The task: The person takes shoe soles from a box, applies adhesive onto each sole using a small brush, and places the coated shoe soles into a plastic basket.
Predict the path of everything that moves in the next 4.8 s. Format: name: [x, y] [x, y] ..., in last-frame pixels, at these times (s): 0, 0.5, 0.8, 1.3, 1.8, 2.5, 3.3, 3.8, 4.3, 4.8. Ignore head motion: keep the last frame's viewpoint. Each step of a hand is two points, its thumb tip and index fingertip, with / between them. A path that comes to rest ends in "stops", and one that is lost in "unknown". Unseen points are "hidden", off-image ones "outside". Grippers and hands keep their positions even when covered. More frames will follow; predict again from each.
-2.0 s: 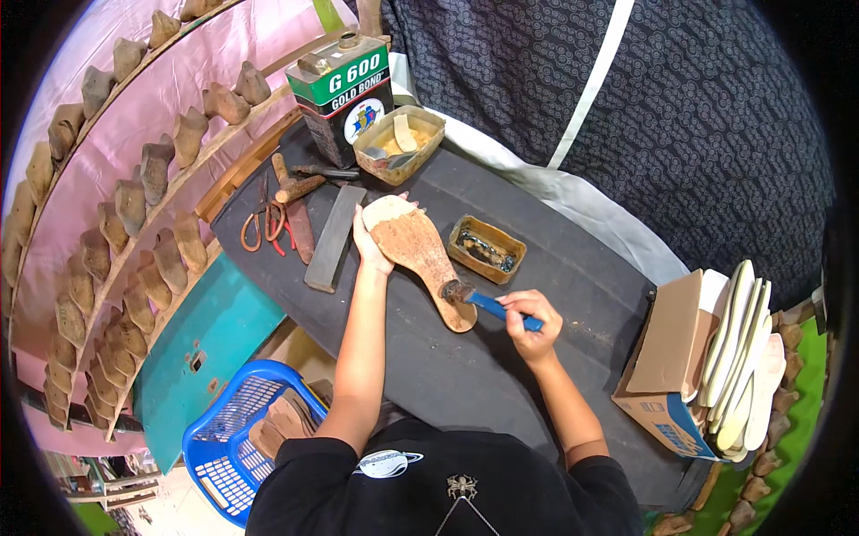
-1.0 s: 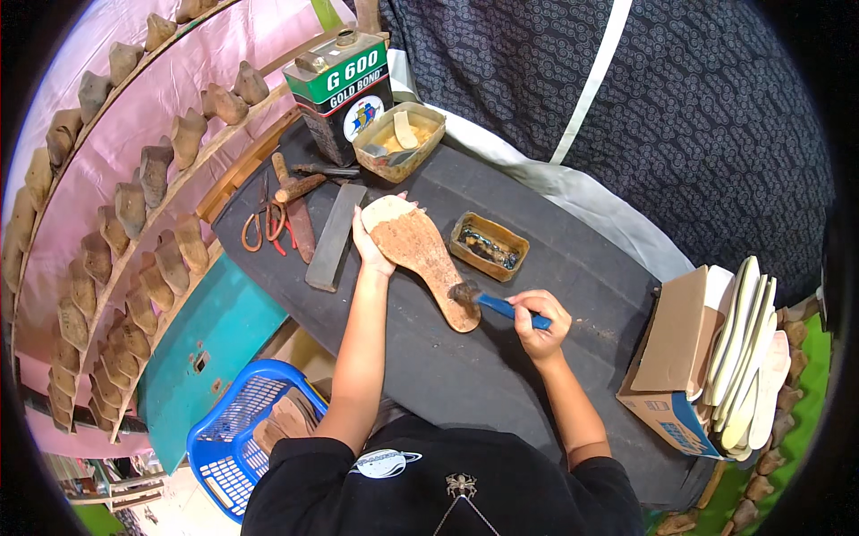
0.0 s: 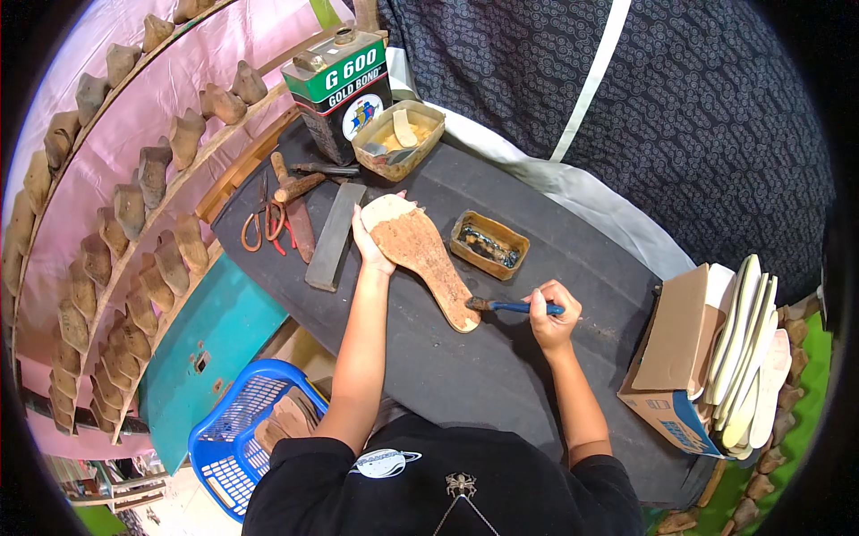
blue-handled brush: [511, 307] [507, 315] [502, 339] [493, 329] [488, 326] [481, 344] [496, 338] [509, 330] [525, 246] [500, 244]
right hand: [532, 292]/[537, 302] [522, 308]/[528, 316] [514, 332]/[522, 344] [505, 326]/[514, 340] [499, 327]/[505, 338] [486, 355]/[493, 352] [513, 340]/[519, 343] [534, 324]/[532, 330] [557, 241]/[549, 246] [516, 237]/[521, 234]

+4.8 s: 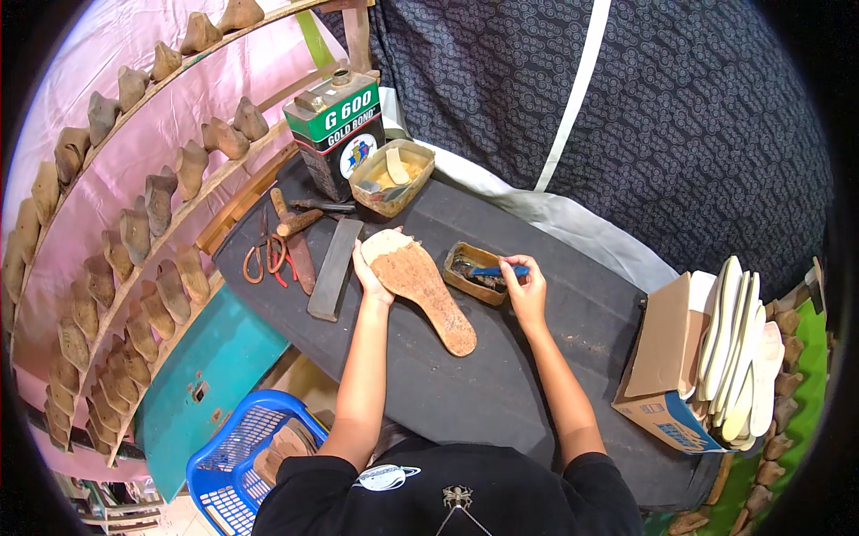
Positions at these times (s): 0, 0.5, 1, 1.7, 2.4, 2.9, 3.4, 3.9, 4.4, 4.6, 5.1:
tan shoe sole: [417, 285] [416, 286] [415, 286] [329, 413] outside [247, 530] [250, 517] [249, 487] [271, 479] [280, 479] [267, 488]
right hand: [504, 264]/[509, 261] [524, 268]/[528, 262] [547, 259]/[545, 262] [388, 285]/[383, 283] [245, 459]/[251, 451] [230, 483]/[239, 477] [234, 476]/[242, 475] [275, 463]/[276, 461] [287, 466]/[287, 460] [294, 467]/[293, 461] [299, 479]/[299, 477]

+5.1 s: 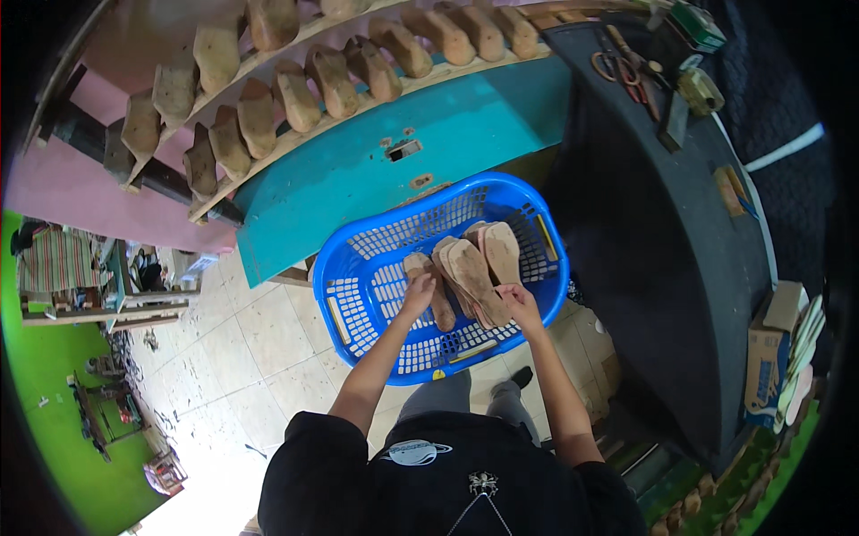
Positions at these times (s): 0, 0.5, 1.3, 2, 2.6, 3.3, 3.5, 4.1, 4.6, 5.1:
tan shoe sole: [434, 292] [456, 298] hidden hidden hidden hidden hidden hidden hidden hidden
blue-handled brush: [745, 204] [745, 204] [745, 204] [745, 204] [745, 204] [745, 204] [742, 196] [757, 189] [757, 209] [756, 207]
tan shoe sole: hidden hidden hidden [812, 364] [792, 248] [708, 211] [706, 209] [704, 210] [707, 209] [703, 202]
left hand: [428, 279]/[424, 276] [606, 274]/[607, 261] [773, 375]/[781, 365] [790, 358]/[800, 351] [795, 200]/[794, 199] [691, 166]/[690, 172] stops
right hand: [500, 288]/[495, 286] [615, 295]/[611, 295] [772, 393]/[772, 392] [794, 389]/[795, 389] [782, 318]/[779, 309] [744, 223]/[743, 218] [737, 206]/[738, 202] [755, 194]/[754, 192] [764, 231]/[759, 225] [752, 231]/[751, 225]

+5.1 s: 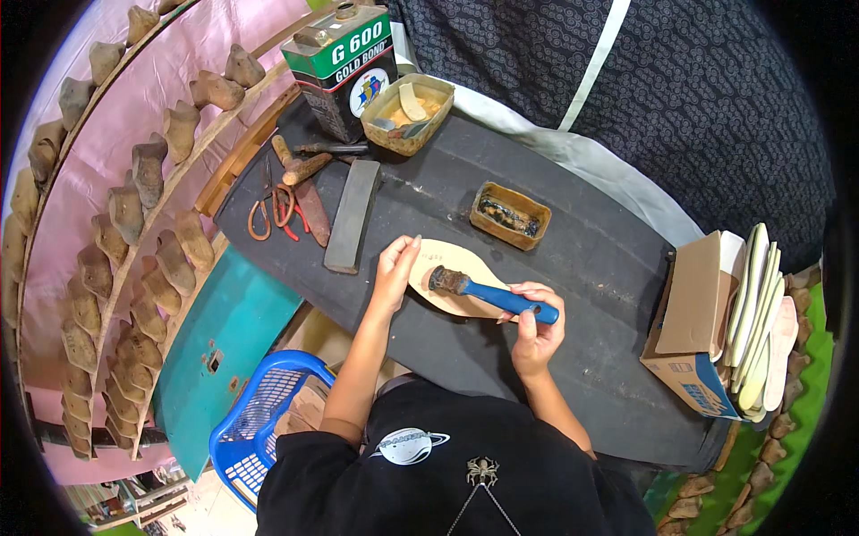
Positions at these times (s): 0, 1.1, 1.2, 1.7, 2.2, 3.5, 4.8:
blue-handled brush: [493, 295] [486, 313] [479, 309] [525, 318] [511, 310] [489, 281] [492, 261]
left hand: [416, 241]/[423, 251] [418, 241]/[435, 243] [418, 241]/[435, 242] [418, 238]/[434, 237] [416, 238]/[424, 233] [418, 240]/[423, 235] unknown
right hand: [528, 310]/[532, 290] [501, 328]/[515, 311] [495, 324]/[507, 307] [546, 317]/[550, 306] [527, 302]/[531, 297] [509, 274]/[515, 269] [515, 255]/[519, 246]

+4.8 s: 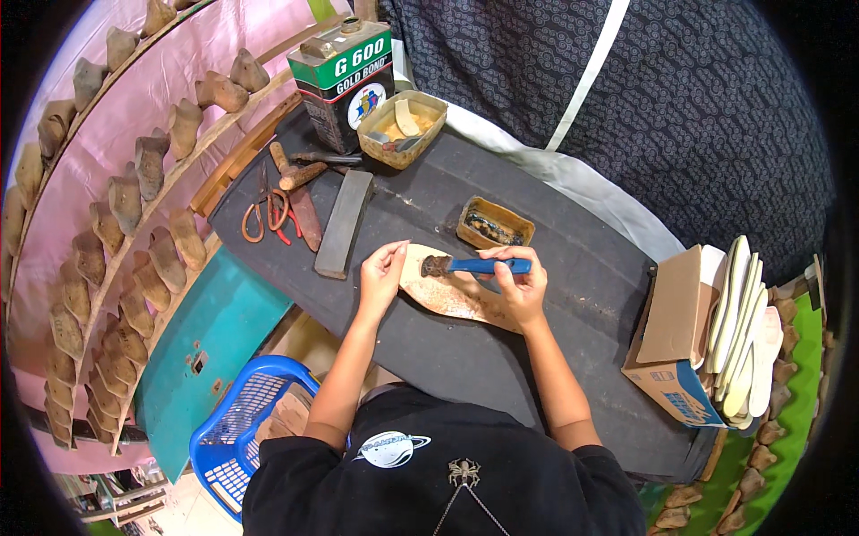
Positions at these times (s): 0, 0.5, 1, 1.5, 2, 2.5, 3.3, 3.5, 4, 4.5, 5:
blue-handled brush: [475, 267] [540, 245] [503, 223] [532, 223] [509, 240] [496, 263] [519, 271] [505, 246] [522, 256] [490, 251] [481, 243]
right hand: [498, 264]/[502, 255] [571, 233]/[568, 235] [515, 218]/[520, 215] [554, 217]/[555, 215] [542, 229]/[540, 227] [508, 250]/[513, 249] [533, 243]/[534, 252] [529, 229]/[529, 231] [533, 222]/[535, 234] [500, 225]/[502, 234] [500, 227]/[499, 231]

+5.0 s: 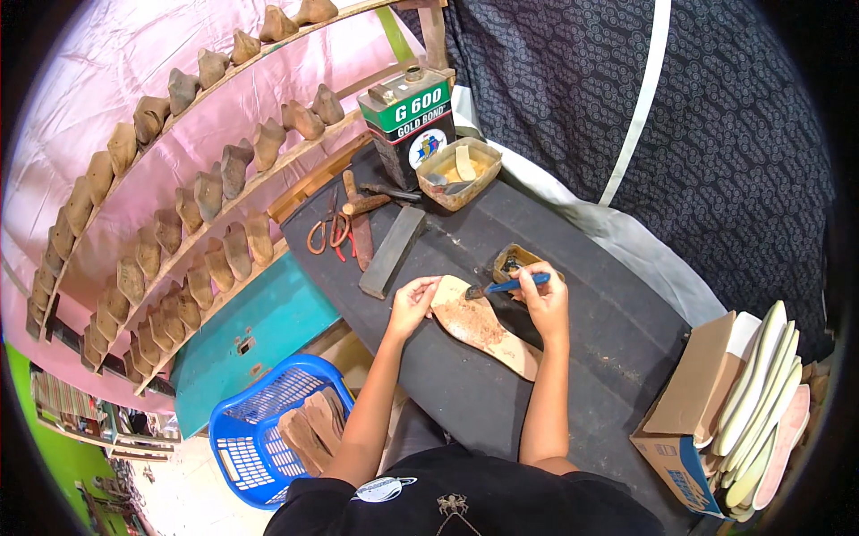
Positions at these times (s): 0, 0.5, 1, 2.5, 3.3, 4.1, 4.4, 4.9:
blue-handled brush: [505, 285] [525, 291] [528, 303] [542, 335] [557, 347] [536, 268] [551, 265] [537, 322]
right hand: [524, 273]/[524, 277] [543, 268]/[541, 277] [540, 273]/[544, 285] [559, 320]/[565, 327] [571, 328]/[576, 337] [538, 254]/[545, 261] [567, 251]/[569, 259] [565, 301]/[567, 309]

